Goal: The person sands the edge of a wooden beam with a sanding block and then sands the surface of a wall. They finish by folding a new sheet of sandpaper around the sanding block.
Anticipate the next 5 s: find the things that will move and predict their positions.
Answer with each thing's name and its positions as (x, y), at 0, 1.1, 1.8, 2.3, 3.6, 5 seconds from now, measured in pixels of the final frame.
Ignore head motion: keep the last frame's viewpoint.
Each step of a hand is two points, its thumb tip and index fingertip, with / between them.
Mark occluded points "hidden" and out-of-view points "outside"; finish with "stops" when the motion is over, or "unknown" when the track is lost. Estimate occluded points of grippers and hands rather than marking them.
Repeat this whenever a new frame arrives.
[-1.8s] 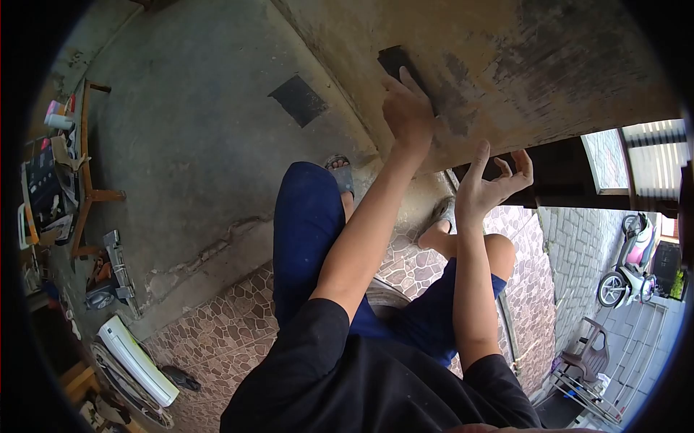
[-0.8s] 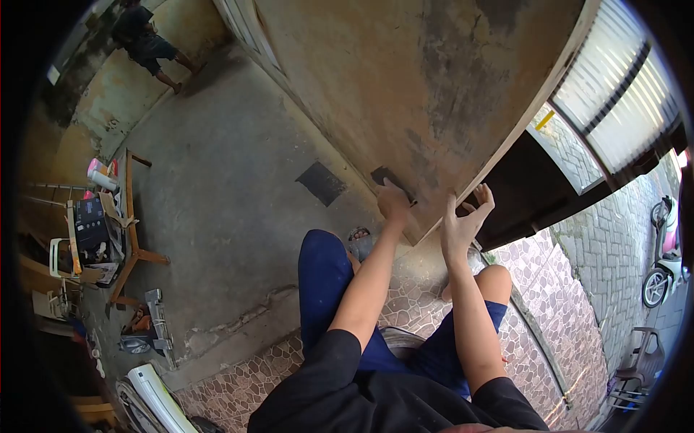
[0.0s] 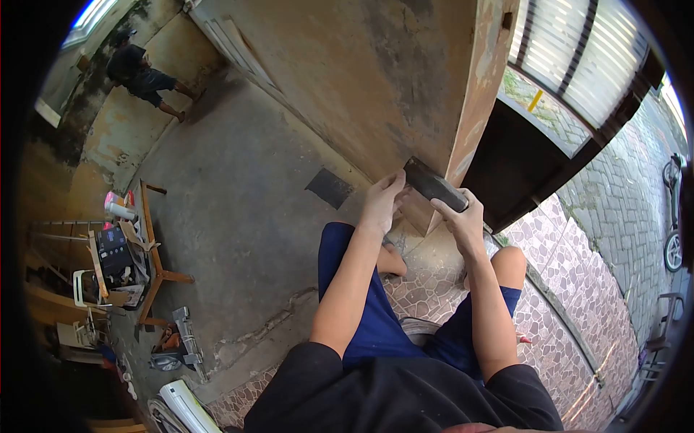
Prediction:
dark sandpaper-wrapped sanding block: (435, 186) (458, 197) (456, 199) (443, 211) (440, 212) (446, 203)
left hand: (404, 174)/(407, 177) (419, 155)/(415, 162) (422, 156)/(415, 157) (418, 155)/(417, 162) (425, 153)/(421, 162) (424, 153)/(421, 160)
right hand: (434, 202)/(443, 200) (457, 197)/(459, 201) (456, 201)/(455, 205) (443, 208)/(444, 213) (445, 205)/(445, 209) (450, 200)/(451, 202)

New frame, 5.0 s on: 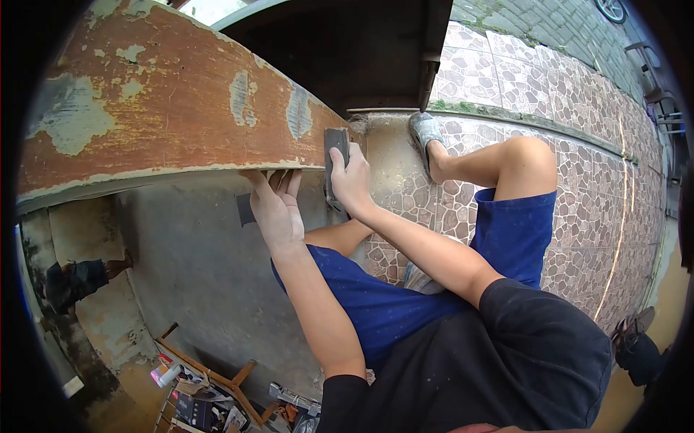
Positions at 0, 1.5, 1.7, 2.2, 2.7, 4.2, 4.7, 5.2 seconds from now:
dark sandpaper-wrapped sanding block: (335, 154) (295, 106) (332, 126) (335, 138) (330, 133) (280, 130) (286, 118) (300, 118)
right hand: (335, 150)/(340, 146) (293, 106)/(299, 97) (330, 129)/(334, 123) (334, 141)/(338, 137) (329, 135)/(333, 135) (287, 139)/(290, 124) (291, 126)/(295, 113) (303, 123)/(309, 113)

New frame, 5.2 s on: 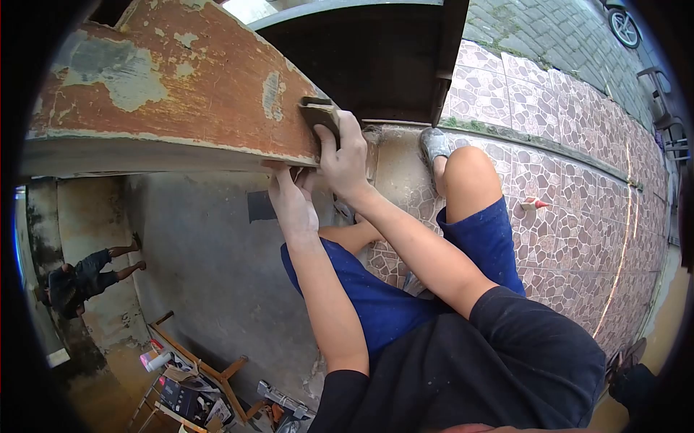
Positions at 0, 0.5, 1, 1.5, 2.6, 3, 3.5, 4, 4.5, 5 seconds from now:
dark sandpaper-wrapped sanding block: (320, 119) (323, 126) (322, 124) (325, 113) (347, 120) (354, 131) (352, 129) (348, 118) (329, 103) (316, 92)
right hand: (322, 124)/(328, 116) (326, 132)/(331, 122) (325, 129)/(330, 122) (324, 117)/(327, 110) (343, 118)/(347, 119) (349, 123)/(355, 124) (346, 123)/(351, 123) (344, 119)/(347, 119) (324, 104)/(329, 103) (310, 93)/(314, 89)

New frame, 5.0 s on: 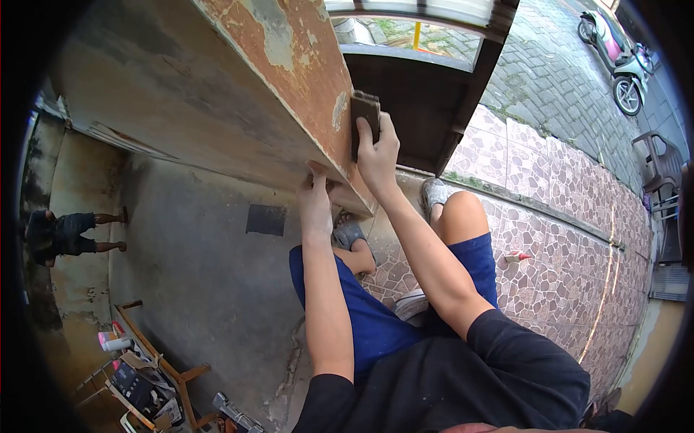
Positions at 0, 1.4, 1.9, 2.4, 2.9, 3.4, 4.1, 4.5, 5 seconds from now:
dark sandpaper-wrapped sanding block: (364, 119) (371, 150) (370, 151) (372, 170) (373, 159) (376, 166) (350, 125) (370, 147) (369, 146)
right hand: (360, 118)/(363, 116) (370, 146)/(371, 143) (368, 150)/(369, 148) (370, 160)/(373, 161) (371, 152)/(372, 152) (375, 158)/(376, 159) (349, 125)/(351, 125) (368, 145)/(370, 146) (361, 146)/(364, 148)

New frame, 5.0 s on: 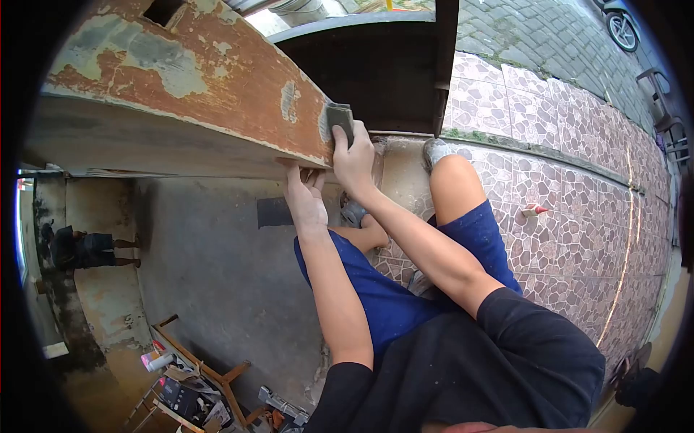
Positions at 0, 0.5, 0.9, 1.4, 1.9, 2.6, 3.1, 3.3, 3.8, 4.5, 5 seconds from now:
dark sandpaper-wrapped sanding block: (339, 126) (326, 120) (339, 120) (340, 123) (323, 122) (331, 118) (315, 101) (322, 107) (301, 125) (135, 15) hidden
left hand: (285, 158)/(296, 151) (288, 158)/(298, 152) (283, 159)/(294, 152) (288, 159)/(296, 153) (288, 159)/(296, 153) (286, 160)/(296, 150) (290, 159)/(295, 153) (287, 159)/(294, 152) (287, 153)/(299, 149) (295, 154)/(306, 153) (290, 150)/(280, 151)
right hand: (330, 128)/(335, 128) (325, 124)/(329, 123) (337, 123)/(341, 122) (338, 123)/(342, 124) (322, 128)/(327, 123) (329, 119)/(333, 116) (316, 104)/(320, 98) (319, 109)/(325, 109) (303, 127)/(301, 113) (136, 26)/(155, 8) (110, 10)/outside

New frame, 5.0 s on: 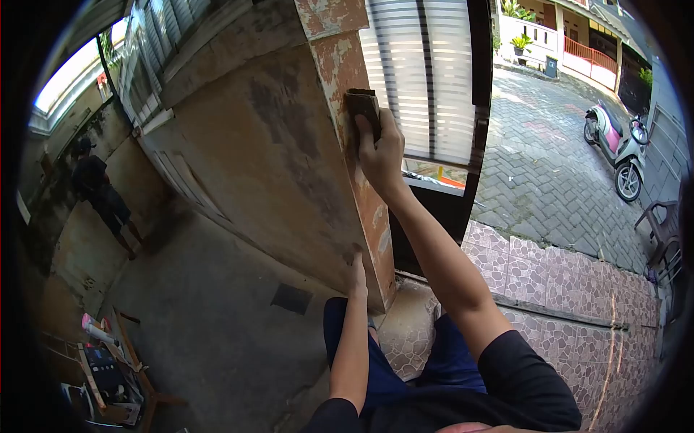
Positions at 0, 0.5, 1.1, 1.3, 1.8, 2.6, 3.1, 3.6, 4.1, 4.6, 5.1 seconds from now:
dark sandpaper-wrapped sanding block: (363, 116) (375, 147) (378, 191) (381, 203) (370, 176) (338, 23) (335, 28) (336, 9) outside (353, 16) (368, 15)
left hand: (355, 245)/(342, 246) (366, 230)/(342, 228) (368, 230)/(343, 231) (368, 230)/(342, 231) (371, 231)/(347, 229) outside outside outside (313, 4)/outside outside outside
right hand: (362, 122)/(372, 123) (374, 149)/(381, 153) (375, 190)/(380, 190) (377, 202)/(381, 201) (369, 178)/(373, 172) (330, 6)/(341, 5) outside (331, 3)/outside outside (346, 16)/(356, 15) (365, 0)/(375, 9)

